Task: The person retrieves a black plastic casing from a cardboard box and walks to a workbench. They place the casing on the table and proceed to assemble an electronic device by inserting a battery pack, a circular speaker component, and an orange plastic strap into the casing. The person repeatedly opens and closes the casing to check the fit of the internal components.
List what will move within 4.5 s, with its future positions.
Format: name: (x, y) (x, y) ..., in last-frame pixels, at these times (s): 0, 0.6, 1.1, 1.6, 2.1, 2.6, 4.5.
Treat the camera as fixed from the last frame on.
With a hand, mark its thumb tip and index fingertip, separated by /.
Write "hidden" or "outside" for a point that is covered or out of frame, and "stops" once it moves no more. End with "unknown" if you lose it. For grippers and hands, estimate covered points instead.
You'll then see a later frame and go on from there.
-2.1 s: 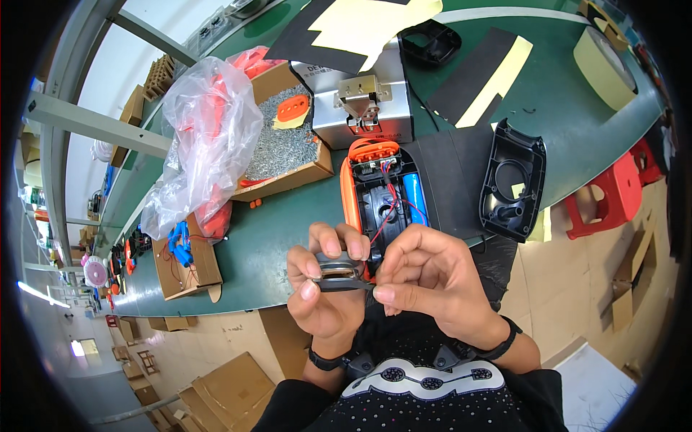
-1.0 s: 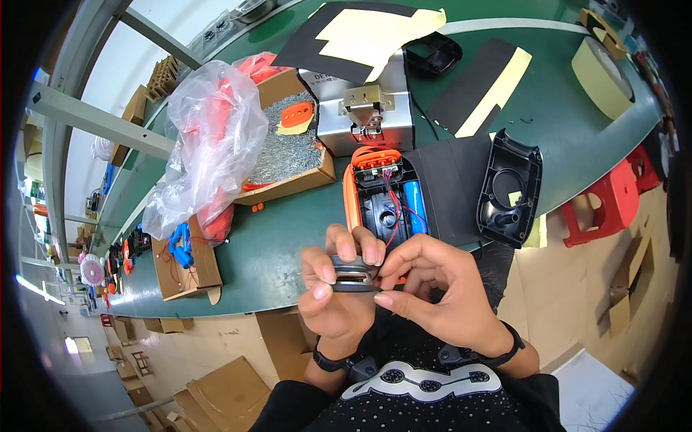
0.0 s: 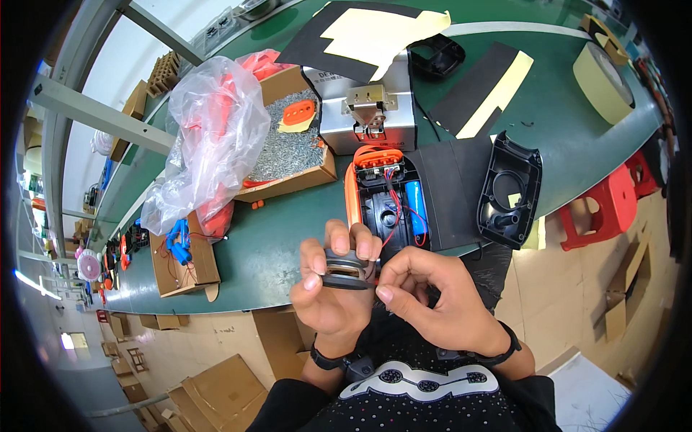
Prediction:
round speaker driver: (347, 271) (346, 271) (351, 273) (352, 274) (353, 275) (353, 273) (386, 255)
right hand: (379, 295)/(385, 290) (379, 292)/(388, 283) (378, 290)/(382, 289) (383, 291)/(386, 292) (381, 291)/(386, 292) (382, 293)/(387, 291) (399, 290)/(414, 243)

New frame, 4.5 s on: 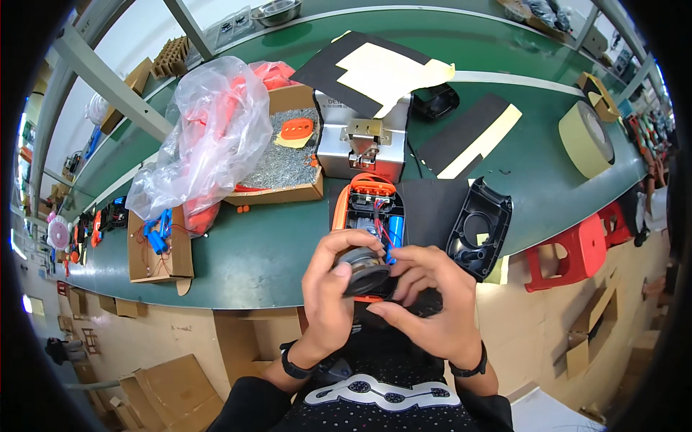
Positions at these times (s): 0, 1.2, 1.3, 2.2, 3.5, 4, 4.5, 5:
round speaker driver: (363, 271) (459, 250) (462, 245) (466, 229) (461, 234) stops
black plastic casing cover: (479, 229) (479, 229) (485, 207) (447, 229) (456, 232) stops
left hand: (347, 264)/(365, 242) (434, 357)/(458, 338) (446, 341)/(469, 312) (461, 293)/(471, 276) (454, 295)/(470, 283) stops
right hand: (371, 305)/(389, 264) (437, 264)/(468, 217) (443, 260)/(456, 221) (458, 247)/(459, 208) (468, 253)/(467, 221) (464, 256)/(464, 221) stops

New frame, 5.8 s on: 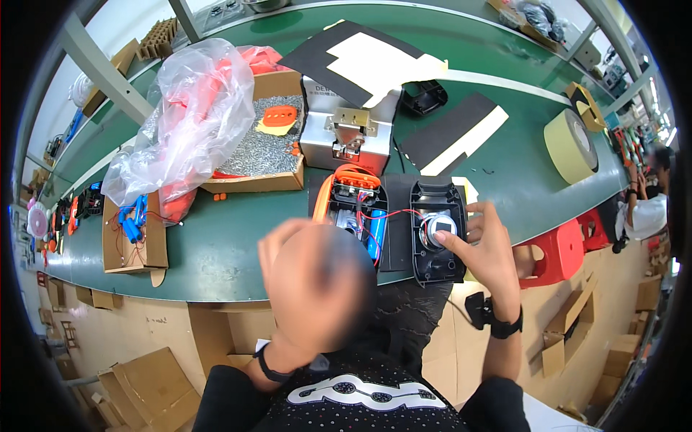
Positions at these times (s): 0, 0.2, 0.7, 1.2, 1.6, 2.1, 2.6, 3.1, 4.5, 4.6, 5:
round speaker driver: (438, 230) (427, 232) (453, 251) (462, 252) (466, 231) (444, 234) (422, 236) (415, 240) (398, 243) (390, 248) (342, 266)
black plastic casing cover: (438, 232) (425, 232) (444, 251) (455, 252) (465, 231) (439, 216) (407, 232) (399, 234) (392, 242) (387, 243) (353, 245)
orange-trimmed casing with battery and strap: (351, 219) (344, 234) (340, 242) (353, 245) (373, 240) (390, 240) (372, 238) (366, 238) (348, 233) (345, 234) (396, 238)
left hand: (337, 253)/(328, 230) (322, 238)/(304, 223) (314, 227)/(319, 214) (320, 221)/(369, 210) (338, 213)/(388, 195) (371, 216)/(374, 180) (341, 209)/(370, 181) (337, 212)/(370, 181) (382, 233)/(382, 208) (382, 243)/(380, 214) (326, 240)/(353, 223)
right hand: (438, 236)/(469, 211) (422, 235)/(445, 219) (466, 244)/(427, 223) (498, 242)/(431, 225) (512, 237)/(470, 205) (432, 241)/(456, 177) (391, 273)/(425, 196) (380, 273)/(416, 201) (399, 274)/(416, 230) (390, 285)/(417, 229) (365, 305)/(408, 233)

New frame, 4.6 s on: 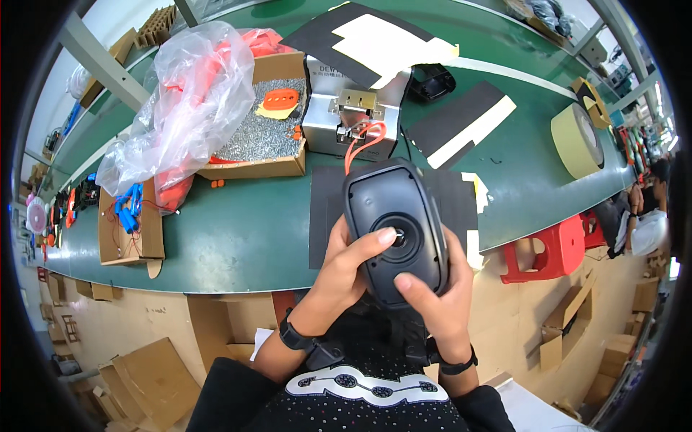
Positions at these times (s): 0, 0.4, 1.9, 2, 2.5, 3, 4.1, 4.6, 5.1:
round speaker driver: (398, 238) (347, 255) hidden hidden hidden hidden hidden (389, 205) (393, 220)
black plastic casing cover: (395, 232) (359, 233) (346, 253) (344, 251) (351, 250) (329, 266) (363, 248) (402, 210) (386, 228)
orange-trimmed casing with battery and strap: (351, 221) (400, 228) (382, 231) (380, 230) (390, 231) (359, 242) (405, 238) (396, 250) (401, 259)
left hand: (390, 232)/(387, 201) (331, 228)/(359, 210) (330, 255)/(347, 218) (330, 255)/(345, 219) (329, 249)/(344, 214) (282, 271)/(329, 214) (371, 240)/(370, 209) (418, 217)/(384, 171) (375, 275)/(380, 194)
right hand: (396, 276)/(426, 219) (370, 296)/(417, 222) (369, 289)/(405, 238) (367, 285)/(402, 235) (365, 277)/(408, 225) (340, 309)/(392, 233) (360, 284)/(403, 227) (411, 234)/(419, 217) (418, 261)/(405, 190)

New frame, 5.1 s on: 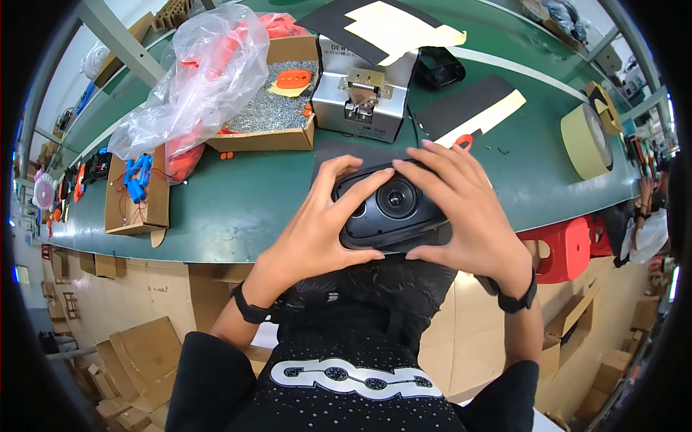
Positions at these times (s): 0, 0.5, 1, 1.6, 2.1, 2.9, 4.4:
round speaker driver: (397, 198) (405, 174) (444, 149) (431, 151) (422, 157) (420, 172) (424, 167)
black plastic casing cover: (389, 205) (396, 191) (417, 155) (416, 164) (407, 171) (404, 185) (399, 181)
orange-trimmed casing with battery and strap: (402, 238) (389, 233) (394, 210) (403, 218) (397, 225) (379, 230) (403, 231)
left hand: (376, 253)/(386, 170) (379, 258)/(344, 151) (377, 249)/(385, 236) (356, 228)/(367, 220) (374, 257)/(368, 235) (347, 241)/(346, 226) (395, 232)/(400, 206)
right hand: (420, 242)/(410, 166) (417, 234)/(407, 153) (433, 205)/(427, 141) (428, 214)/(429, 144) (418, 222)/(422, 143) (416, 237)/(425, 147) (402, 232)/(428, 143)

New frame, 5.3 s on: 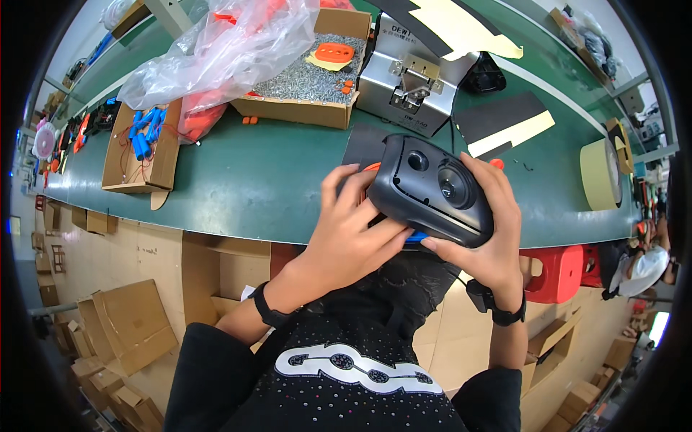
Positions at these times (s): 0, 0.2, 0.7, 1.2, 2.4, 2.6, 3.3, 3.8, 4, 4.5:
round speaker driver: (454, 186) (452, 187) (453, 192) (449, 194) (438, 201) (438, 203) (440, 201) (438, 203) (437, 203) (432, 202)
black plastic casing cover: (432, 190) (431, 191) (431, 196) (427, 197) (422, 205) stops
orange-trimmed casing with battery and strap: (411, 229) (404, 228) (396, 228) (388, 227) (369, 209) (368, 207) (369, 207) (370, 209) (368, 210) (399, 241)
left hand: (399, 232)/(404, 216) (394, 229)/(397, 219) (381, 222)/(365, 210) (394, 235)/(374, 171) (385, 251)/(370, 161) (385, 252)/(371, 161) (383, 250)/(371, 162) (383, 253)/(372, 165) (384, 253)/(370, 164) (402, 226)/(375, 160)
right hand: (430, 241)/(466, 158) (429, 239)/(465, 157) (430, 244)/(463, 159) (428, 244)/(460, 160) (432, 245)/(448, 163) (430, 244)/(448, 164) (431, 246)/(448, 163) (428, 245)/(443, 163) (419, 248)/(442, 164) (431, 249)/(434, 162)

